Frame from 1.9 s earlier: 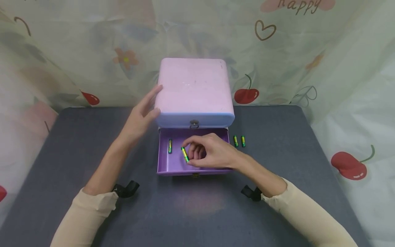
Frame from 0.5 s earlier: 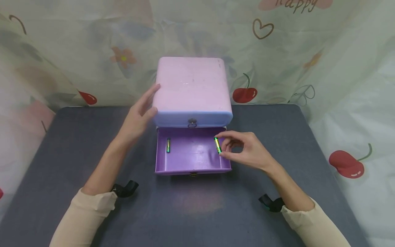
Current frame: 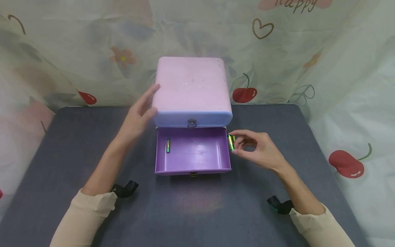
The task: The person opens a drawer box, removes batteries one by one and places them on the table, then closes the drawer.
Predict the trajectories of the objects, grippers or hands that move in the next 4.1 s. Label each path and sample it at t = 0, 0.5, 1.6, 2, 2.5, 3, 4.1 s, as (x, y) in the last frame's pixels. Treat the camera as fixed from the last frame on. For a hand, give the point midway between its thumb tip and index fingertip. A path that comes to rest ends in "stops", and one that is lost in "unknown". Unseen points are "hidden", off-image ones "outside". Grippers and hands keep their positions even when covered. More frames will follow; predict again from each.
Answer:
green and yellow battery: (231, 143) (241, 141) (242, 148) (240, 152) (237, 154) stops
right hand: (231, 144) (241, 142) (241, 148) (239, 151) (237, 153) (236, 152) (238, 146)

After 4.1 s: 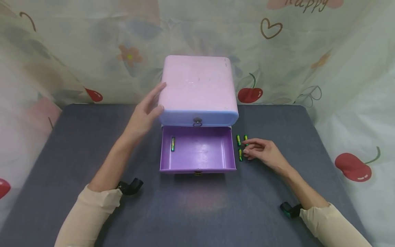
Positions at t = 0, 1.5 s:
right hand: (243, 146) (224, 144)

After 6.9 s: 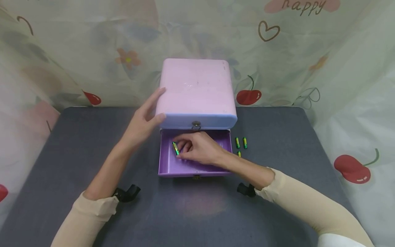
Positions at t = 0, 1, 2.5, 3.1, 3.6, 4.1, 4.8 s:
green and yellow battery: (176, 149) (191, 151) (220, 144) (233, 144) (240, 146) (245, 149) (248, 151)
right hand: (176, 149) (192, 152) (219, 145) (232, 144) (238, 146) (243, 149) (247, 151)

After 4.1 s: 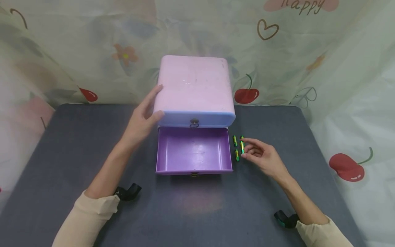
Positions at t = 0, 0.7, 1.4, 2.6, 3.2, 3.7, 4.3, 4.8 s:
green and yellow battery: (243, 147) (246, 150) (245, 154) stops
right hand: (240, 147) (245, 149) (243, 153) (244, 151) (246, 152) (244, 163) (235, 176) (224, 182)

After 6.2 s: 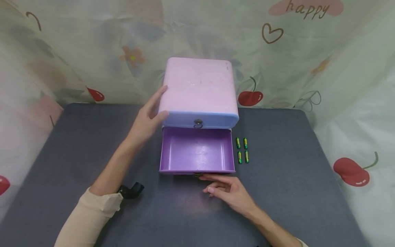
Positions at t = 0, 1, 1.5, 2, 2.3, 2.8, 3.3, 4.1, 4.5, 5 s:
purple drawer with ring pull: (197, 151) (197, 151) (197, 151) (197, 151) (197, 150) (198, 145) (198, 142) (197, 138) stops
right hand: (205, 181) (194, 182) (189, 177) (190, 179) (190, 179) (193, 171) (193, 166) (191, 157) (191, 153) (192, 148)

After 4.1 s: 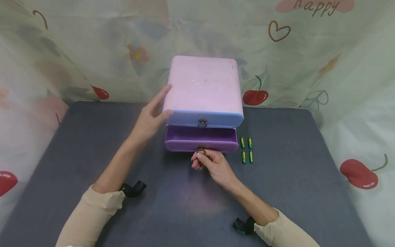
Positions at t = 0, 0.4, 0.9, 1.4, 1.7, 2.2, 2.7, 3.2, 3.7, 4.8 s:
right hand: (194, 156) (195, 152) (195, 147) (195, 143) (195, 142) (193, 141) (196, 144) (201, 145) (205, 145) (204, 147)

